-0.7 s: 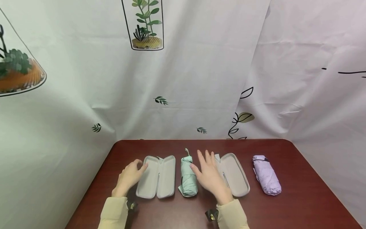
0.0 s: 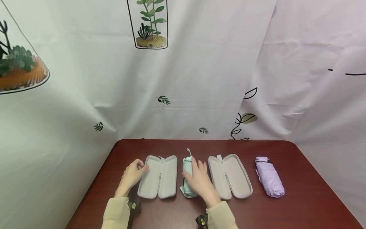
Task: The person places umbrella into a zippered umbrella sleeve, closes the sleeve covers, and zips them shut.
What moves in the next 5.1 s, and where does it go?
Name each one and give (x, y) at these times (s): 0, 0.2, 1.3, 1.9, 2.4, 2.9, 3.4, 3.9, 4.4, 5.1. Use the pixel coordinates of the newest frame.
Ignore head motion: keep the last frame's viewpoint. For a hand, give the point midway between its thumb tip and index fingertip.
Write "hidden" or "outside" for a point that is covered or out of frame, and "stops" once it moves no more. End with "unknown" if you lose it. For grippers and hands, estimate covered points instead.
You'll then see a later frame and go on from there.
mint green folded umbrella: (189, 177) (189, 177) (189, 177) (189, 177) (182, 177) (176, 183) (176, 184) (174, 179) (173, 177) (172, 175)
right hand: (187, 167) (186, 169) (186, 171) (185, 170) (179, 170) (170, 178) (170, 185) (169, 178) (169, 171) (169, 168)

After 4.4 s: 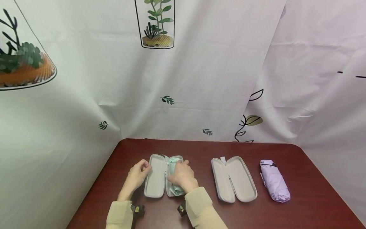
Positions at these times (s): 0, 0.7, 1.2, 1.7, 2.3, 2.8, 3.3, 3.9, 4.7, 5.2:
right hand: (172, 172) (172, 168) (171, 169) (170, 170) (172, 171) (179, 166) (187, 166) (183, 170) (182, 173) (182, 173)

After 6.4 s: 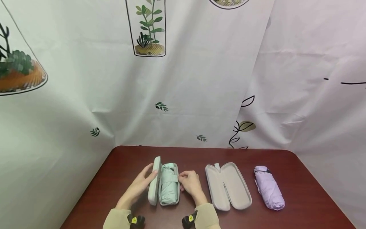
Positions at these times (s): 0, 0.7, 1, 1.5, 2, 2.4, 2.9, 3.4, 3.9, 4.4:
left hand: (152, 169) (162, 171) (165, 174) (166, 176) (168, 176) (169, 177) (169, 177) (166, 176) (157, 182) (155, 185)
right hand: (175, 179) (175, 180) (175, 179) (176, 179) (176, 179) (176, 178) (173, 174) (169, 174) stops

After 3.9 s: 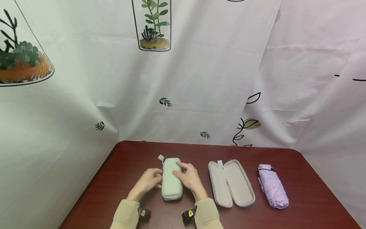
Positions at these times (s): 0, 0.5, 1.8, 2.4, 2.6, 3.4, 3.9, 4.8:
left hand: (159, 177) (158, 180) (159, 207) (163, 211) (163, 211) (161, 209) (161, 209) (155, 203)
right hand: (172, 169) (171, 169) (172, 169) (172, 169) (172, 169) (172, 181) (173, 183) (170, 184)

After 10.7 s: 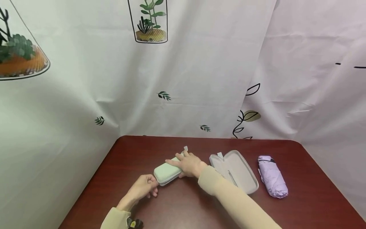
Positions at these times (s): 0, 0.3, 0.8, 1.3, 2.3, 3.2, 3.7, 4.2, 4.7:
left hand: (155, 186) (150, 185) (154, 186) (163, 185) (157, 180) (160, 187) (160, 188) (158, 188) (156, 187)
right hand: (170, 172) (168, 171) (167, 171) (167, 172) (171, 179) (165, 177) (174, 175) (172, 170) (167, 175)

